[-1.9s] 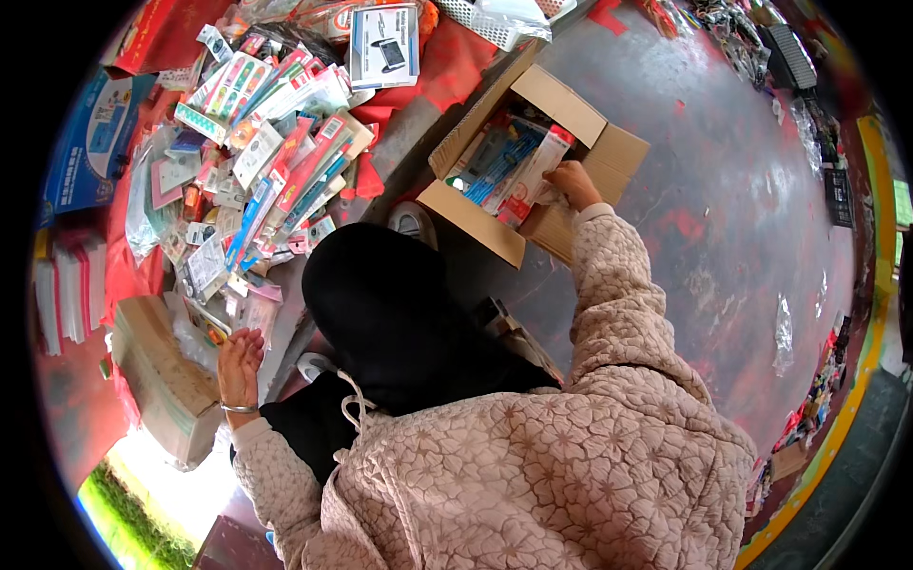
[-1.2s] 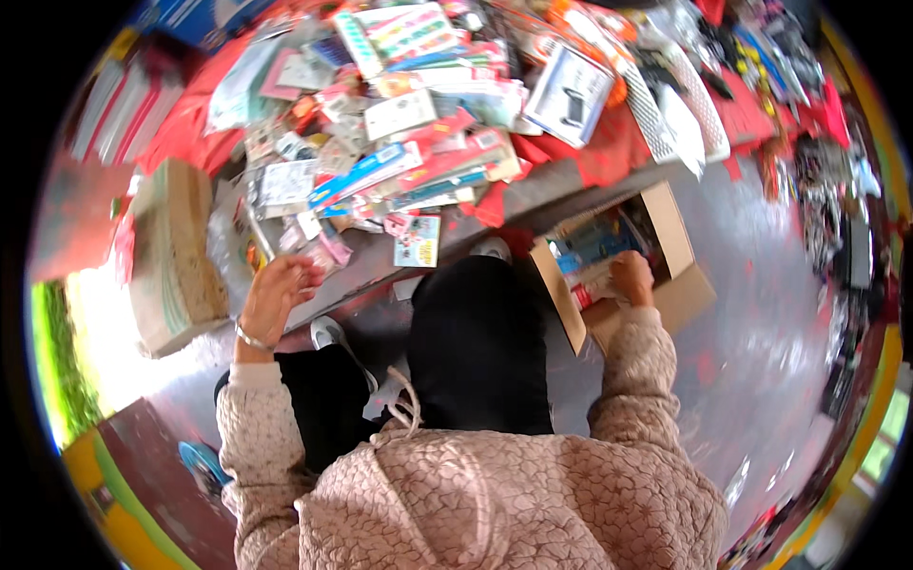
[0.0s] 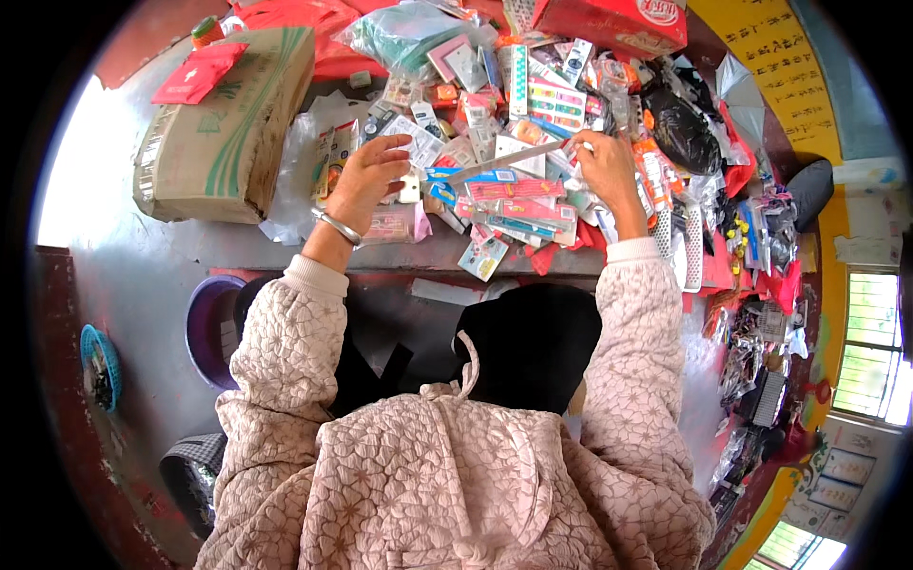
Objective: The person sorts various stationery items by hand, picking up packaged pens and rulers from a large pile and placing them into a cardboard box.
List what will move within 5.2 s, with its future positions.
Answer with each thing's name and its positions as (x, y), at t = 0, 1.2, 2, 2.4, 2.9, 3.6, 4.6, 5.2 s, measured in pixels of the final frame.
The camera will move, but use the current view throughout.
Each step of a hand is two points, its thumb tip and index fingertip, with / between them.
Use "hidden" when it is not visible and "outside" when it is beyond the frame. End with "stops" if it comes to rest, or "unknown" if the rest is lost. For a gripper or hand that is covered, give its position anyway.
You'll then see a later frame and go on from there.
red and white ruler packet: (508, 158) (424, 239) (397, 196) (364, 167) (403, 190) (419, 197) (411, 207) (357, 161)
small beige wiping cloth: (575, 148) hidden (375, 186) (403, 292) (421, 216) (464, 173) (411, 156) (474, 207)
left hand: (406, 155)/(410, 140) (428, 240)/(452, 190) (366, 152)/(416, 156) (359, 133)/(377, 111) (376, 142)/(399, 135) (422, 216)/(438, 169) (390, 160)/(429, 165) (330, 123)/(363, 103)
right hand: (579, 145)/(576, 144) (436, 163)/(437, 143) (372, 189)/(377, 181) (402, 298)/(404, 290) (397, 226)/(408, 204) (462, 159)/(461, 145) (408, 164)/(417, 145) (461, 205)/(459, 200)

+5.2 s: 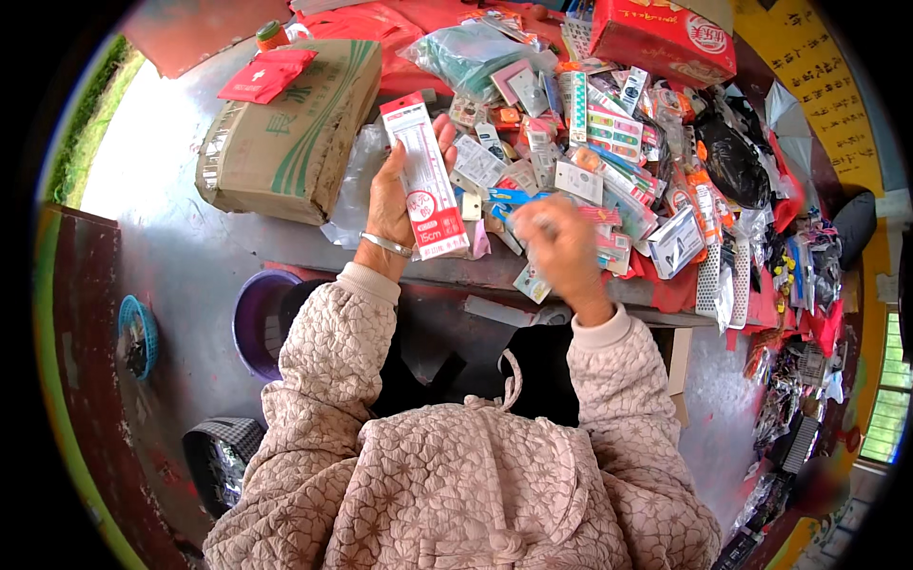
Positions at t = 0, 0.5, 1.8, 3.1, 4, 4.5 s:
red and white ruler packet: (424, 175) (461, 198) (635, 374) hidden hidden hidden
long pink striped ruler packet: (572, 215) (572, 215) (572, 215) (572, 215) (586, 181) (496, 156)
small beige wiping cloth: (534, 228) (557, 187) hidden hidden hidden hidden
left hand: (400, 137)/(430, 121) (445, 156)/(480, 148) (463, 234)/(461, 239) (505, 213)/(512, 219) (496, 197)/(507, 203) (444, 165)/(466, 161)
right hand: (522, 226)/(520, 221) (548, 164)/(551, 170) (642, 373)/(637, 377) (604, 232)/(604, 226) (607, 189)/(607, 188) (535, 168)/(541, 172)

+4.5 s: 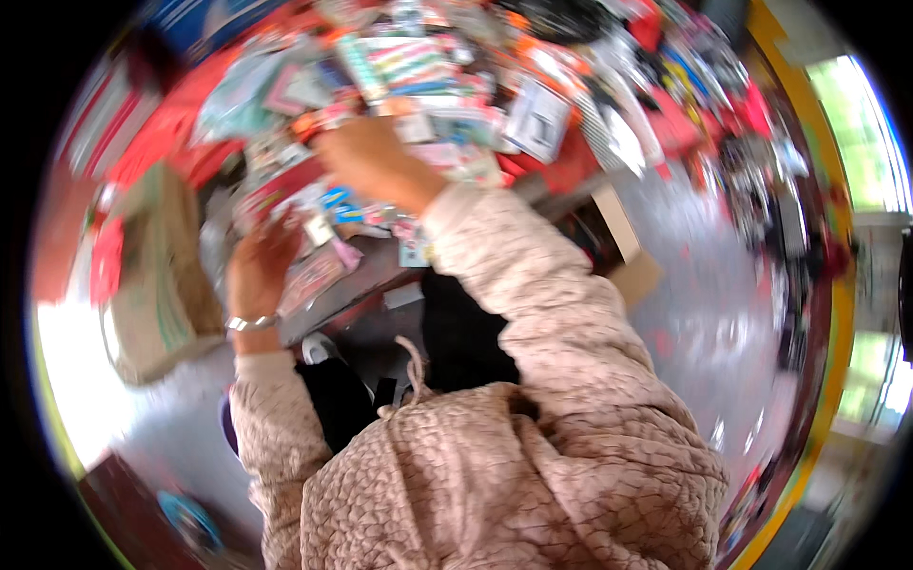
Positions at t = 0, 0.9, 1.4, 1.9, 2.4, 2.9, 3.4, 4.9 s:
long pink striped ruler packet: (290, 182) (303, 251) (310, 255) (243, 254) (302, 237) (324, 250) (337, 190) (267, 195)
small beige wiping cloth: hidden hidden (389, 146) (371, 181) (352, 225) (361, 211) (366, 198) (361, 198)
left hand: (253, 228)/(273, 205) (297, 291)/(297, 240) (307, 265)/(310, 214) (230, 246)/(243, 218) (283, 235)/(300, 206) (316, 248)/(331, 230) (340, 265)/(317, 203) (263, 247)/(270, 204)
right hand: (335, 162)/(344, 160) (270, 235)/(277, 223) (391, 98)/(385, 112) (269, 320)/(275, 305) (306, 177)/(306, 188) (318, 175)/(318, 172) (338, 153)/(342, 148) (352, 138)/(350, 143)

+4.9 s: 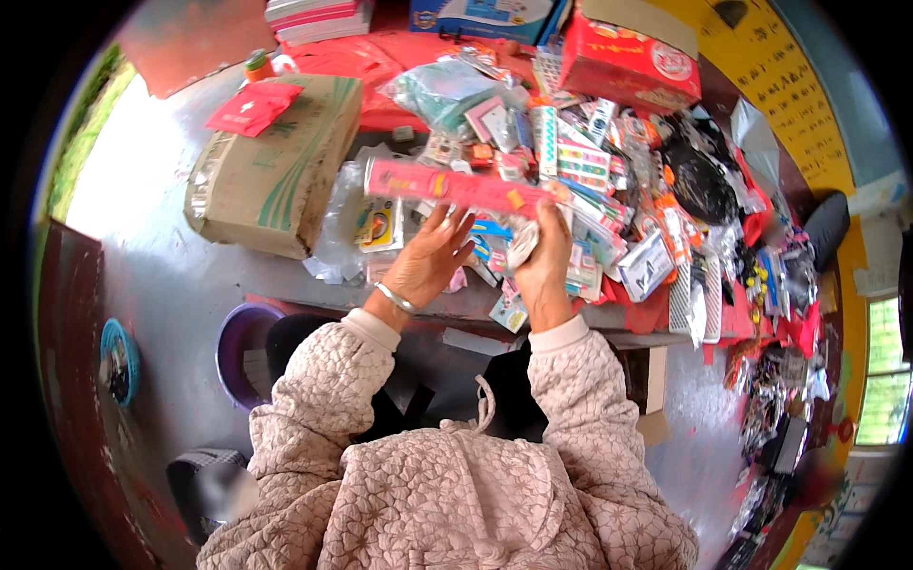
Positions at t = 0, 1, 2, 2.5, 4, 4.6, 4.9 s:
long pink striped ruler packet: (459, 190) (477, 295) (478, 282) (455, 289) (486, 296) (482, 295) (477, 300)
small beige wiping cloth: (522, 245) (565, 213) (543, 250) hidden (555, 231) (545, 232) (539, 237)
left hand: (441, 224)/(453, 197) (481, 323)/(513, 277) (477, 306)/(499, 247) (456, 300)/(479, 237) (455, 227)/(508, 246) (450, 225)/(509, 242) (446, 222)/(506, 238)
right hand: (546, 200)/(540, 202) (573, 183)/(570, 184) (547, 201)/(543, 205) (484, 220)/(485, 216) (534, 204)/(535, 200) (527, 206)/(528, 202) (519, 210)/(519, 207)

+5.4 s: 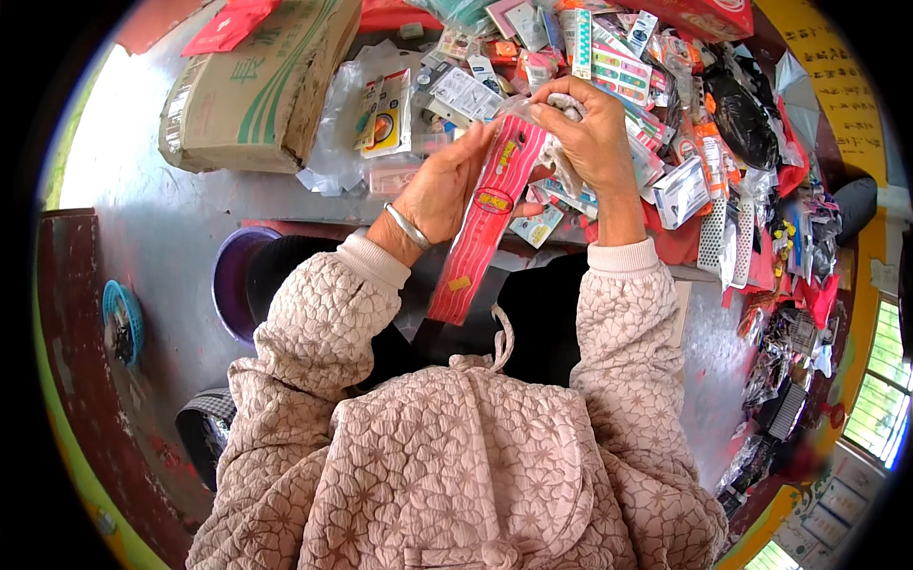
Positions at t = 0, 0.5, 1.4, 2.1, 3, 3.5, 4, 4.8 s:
long pink striped ruler packet: (488, 218) (484, 226) (479, 218) (479, 207) (483, 196) (487, 207) (457, 137) (516, 96)
small beige wiping cloth: (562, 142) (568, 142) (568, 155) (616, 119) (611, 118) (580, 144) (467, 134) (499, 165)
left hand: (474, 119)/(523, 128) (511, 149)/(527, 117) (507, 155)/(519, 124) (499, 182)/(534, 165) (484, 131)/(533, 138) (486, 129)/(546, 159) (444, 115)/(483, 117) (486, 137)/(495, 105)
right hand: (538, 108)/(539, 104) (558, 94)/(560, 94) (540, 113)/(542, 115) (629, 82)/(629, 83) (637, 82)/(632, 68) (581, 99)/(582, 94) (455, 131)/(466, 126) (503, 107)/(504, 123)

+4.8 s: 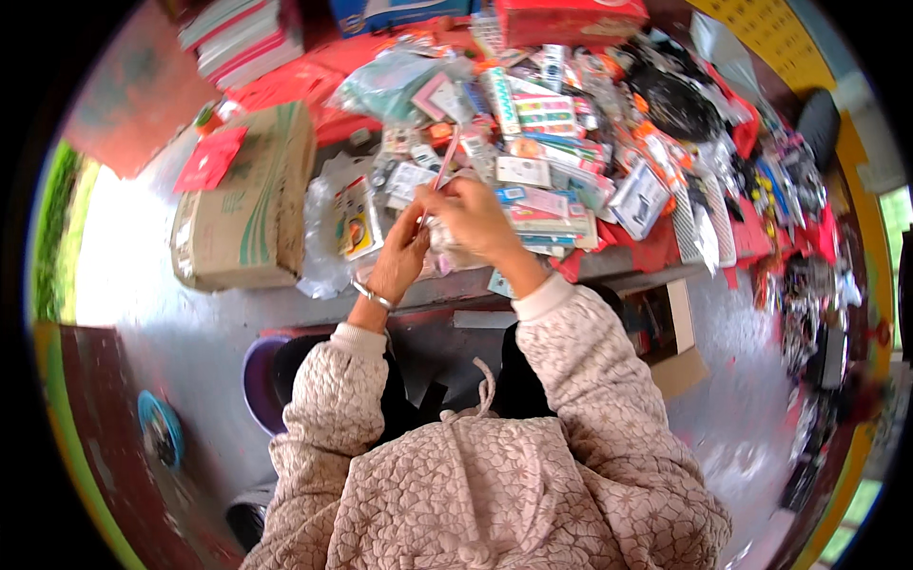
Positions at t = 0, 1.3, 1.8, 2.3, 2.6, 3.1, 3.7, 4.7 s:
long pink striped ruler packet: (439, 178) (420, 268) (620, 232) (653, 340) (625, 310) hidden hidden hidden
small beige wiping cloth: (442, 239) hidden (602, 281) (642, 365) (617, 336) hidden hidden (650, 227)
left hand: (427, 220)/(429, 190) (440, 351)/(444, 332) (489, 313)/(489, 281) (408, 277)/(416, 270) (403, 283)/(407, 279) (415, 299)/(420, 299) (429, 297)/(433, 298) (426, 194)/(432, 190)
right hand: (427, 193)/(439, 203) (495, 211)/(490, 219) (639, 233)/(619, 237) (659, 341)/(653, 340) (628, 313)/(622, 317) (593, 317)/(598, 315) (593, 322)/(595, 313) (635, 194)/(638, 200)

